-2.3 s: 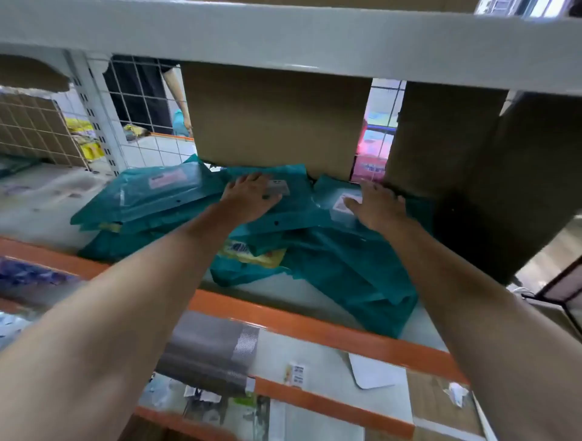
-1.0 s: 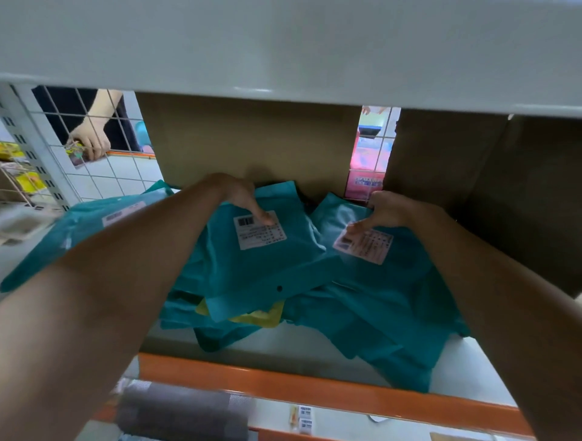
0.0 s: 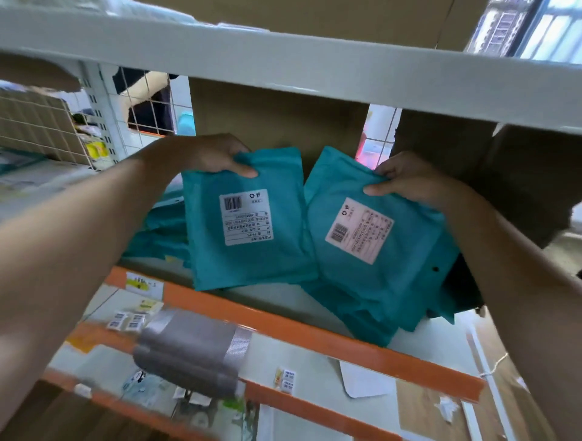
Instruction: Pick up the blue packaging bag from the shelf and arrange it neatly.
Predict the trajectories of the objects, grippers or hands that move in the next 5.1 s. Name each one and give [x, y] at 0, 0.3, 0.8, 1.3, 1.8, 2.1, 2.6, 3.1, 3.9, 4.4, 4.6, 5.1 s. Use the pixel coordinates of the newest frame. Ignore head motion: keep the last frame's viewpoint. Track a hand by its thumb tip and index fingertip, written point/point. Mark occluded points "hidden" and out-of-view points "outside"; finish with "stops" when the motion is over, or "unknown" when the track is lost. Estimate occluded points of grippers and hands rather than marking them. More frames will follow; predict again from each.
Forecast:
teal packaging bag with white label: [247, 220] [223, 258] [126, 267] outside outside outside outside outside outside outside outside outside
teal packaging bag with orange ring: [375, 235] [363, 266] [281, 271] [129, 250] [58, 197] [22, 186] outside outside outside outside outside outside
left hand: [265, 182]/[255, 182] [233, 213]/[230, 211] [130, 227]/[131, 219] outside outside outside outside outside outside outside outside outside
right hand: [362, 196]/[362, 189] [339, 223]/[340, 217] [258, 231]/[259, 222] [115, 209]/[116, 205] [36, 160]/[49, 154] [4, 147]/[18, 146] outside outside outside outside outside outside

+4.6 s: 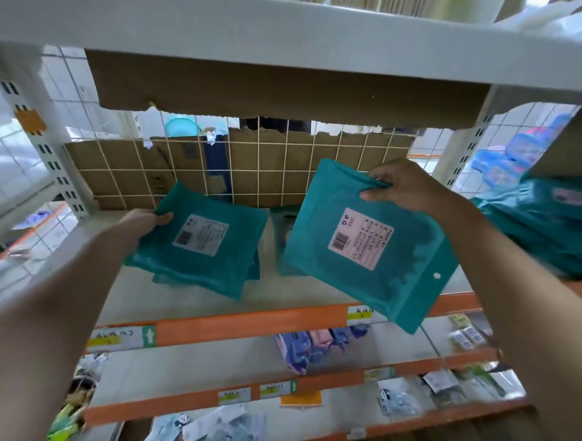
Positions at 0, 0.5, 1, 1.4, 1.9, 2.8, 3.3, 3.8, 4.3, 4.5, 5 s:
teal packaging bag with orange ring: [368, 243] [358, 234] [360, 235] [324, 215] [327, 239] [311, 198] [322, 227] [323, 239] stops
left hand: [175, 218]/[174, 223] [212, 212]/[185, 185] [304, 229]/[319, 223] [290, 181]/[295, 166] [315, 204]/[314, 194] [256, 181]/[258, 183] [286, 206]/[288, 206] [286, 223]/[287, 225] [287, 222]/[290, 220] [289, 220]/[290, 218] [249, 230]/[240, 204]
right hand: [356, 195]/[361, 192] [352, 185]/[353, 184] [345, 193]/[341, 193] [362, 165]/[344, 172] [340, 204]/[351, 197] [337, 233]/[331, 220] [345, 243]/[345, 233] [346, 247]/[353, 239] [344, 241]/[350, 234] [345, 240]/[354, 234] [314, 230]/[311, 198]

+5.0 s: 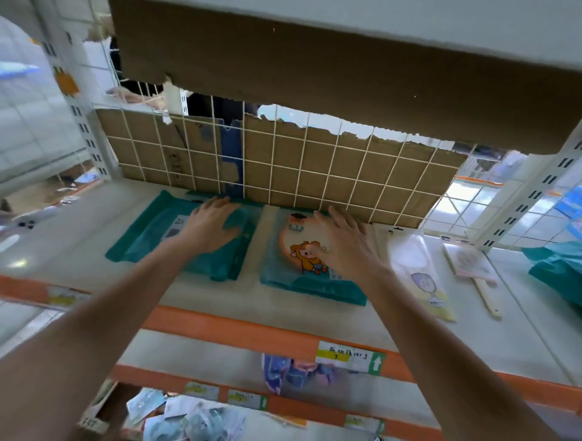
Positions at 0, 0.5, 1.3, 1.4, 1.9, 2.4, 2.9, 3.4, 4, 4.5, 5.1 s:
teal packaging bag with white label: [173, 234] [181, 237] [159, 197] [167, 196] [207, 219] [212, 237] [201, 237] [196, 228] [203, 232] stops
left hand: [241, 226]/[239, 197] [182, 274]/[193, 231] [146, 165]/[153, 156] [157, 147]/[165, 146] [182, 176]/[182, 188] [188, 198]/[205, 206] [173, 204]/[176, 204] [178, 200]/[178, 204] [186, 215]/[175, 199] [192, 224]/[182, 205] [198, 221]/[200, 196]
right hand: [308, 242]/[315, 204] [251, 249]/[262, 213] [219, 254]/[249, 187] [214, 244]/[237, 187] [275, 190]/[274, 201] [267, 182]/[263, 182] [277, 215]/[285, 205] [237, 238]/[241, 219] [232, 244]/[242, 222] [234, 242]/[244, 220] [229, 222]/[246, 201]

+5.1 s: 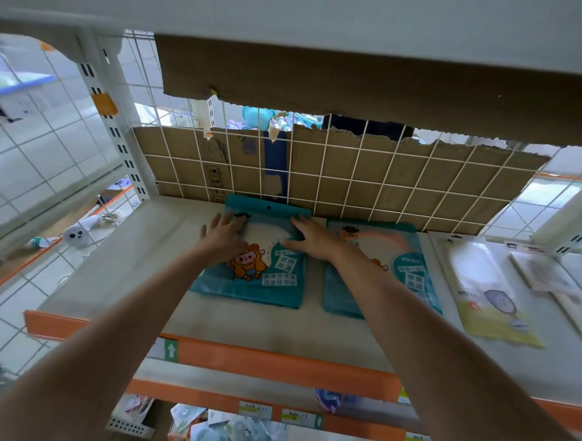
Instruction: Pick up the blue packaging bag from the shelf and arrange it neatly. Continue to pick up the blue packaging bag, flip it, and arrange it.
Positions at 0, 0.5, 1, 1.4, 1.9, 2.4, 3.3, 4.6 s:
left hand: [245, 241]/[245, 212] [261, 228]/[249, 214] [265, 224]/[263, 201] [323, 237]/[323, 213] [503, 298]/[486, 259] outside outside outside
right hand: [280, 241]/[292, 215] [278, 243]/[292, 219] [291, 237]/[303, 216] [376, 259]/[376, 233] [563, 326]/[567, 284] outside outside outside

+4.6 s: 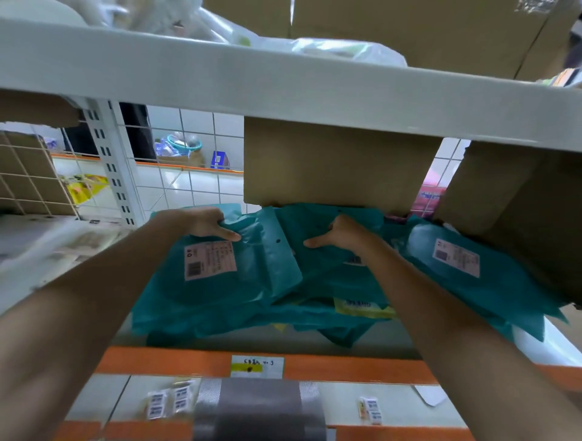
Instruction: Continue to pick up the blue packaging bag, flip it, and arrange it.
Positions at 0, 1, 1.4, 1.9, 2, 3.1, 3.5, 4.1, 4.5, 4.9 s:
teal packaging bag with pink label: [221, 268] [178, 262] [120, 307] outside outside outside outside outside outside outside
teal packaging bag with orange ring: [326, 241] [283, 250] [267, 294] [143, 297] [96, 289] outside outside outside outside outside
left hand: [241, 237]/[218, 239] [189, 222]/[183, 218] [139, 257]/[126, 252] outside outside outside outside outside outside outside
right hand: [300, 244]/[326, 240] [303, 221]/[311, 224] [293, 230]/[291, 227] [174, 231]/[176, 222] [137, 222]/[142, 215] outside outside outside outside outside

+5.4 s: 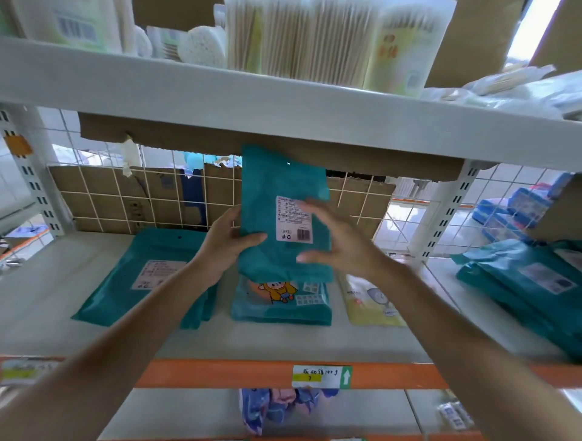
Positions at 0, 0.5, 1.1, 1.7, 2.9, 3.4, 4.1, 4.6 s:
teal packaging bag with orange ring: [285, 216] [286, 241] [306, 234] [283, 260] [283, 260] [279, 279] stops
left hand: [267, 237]/[261, 210] [279, 234]/[265, 220] [265, 232]/[242, 203] [263, 228]/[260, 230] [248, 253]/[251, 249] [248, 261]/[252, 260] [264, 273]/[260, 263] [268, 266]/[265, 263]
right hand: [293, 255]/[298, 206] [315, 266]/[306, 241] [349, 232]/[348, 223] [337, 243]/[344, 217] [333, 266]/[328, 267] [309, 309]/[316, 282] [311, 312]/[317, 281] [310, 309]/[324, 279]

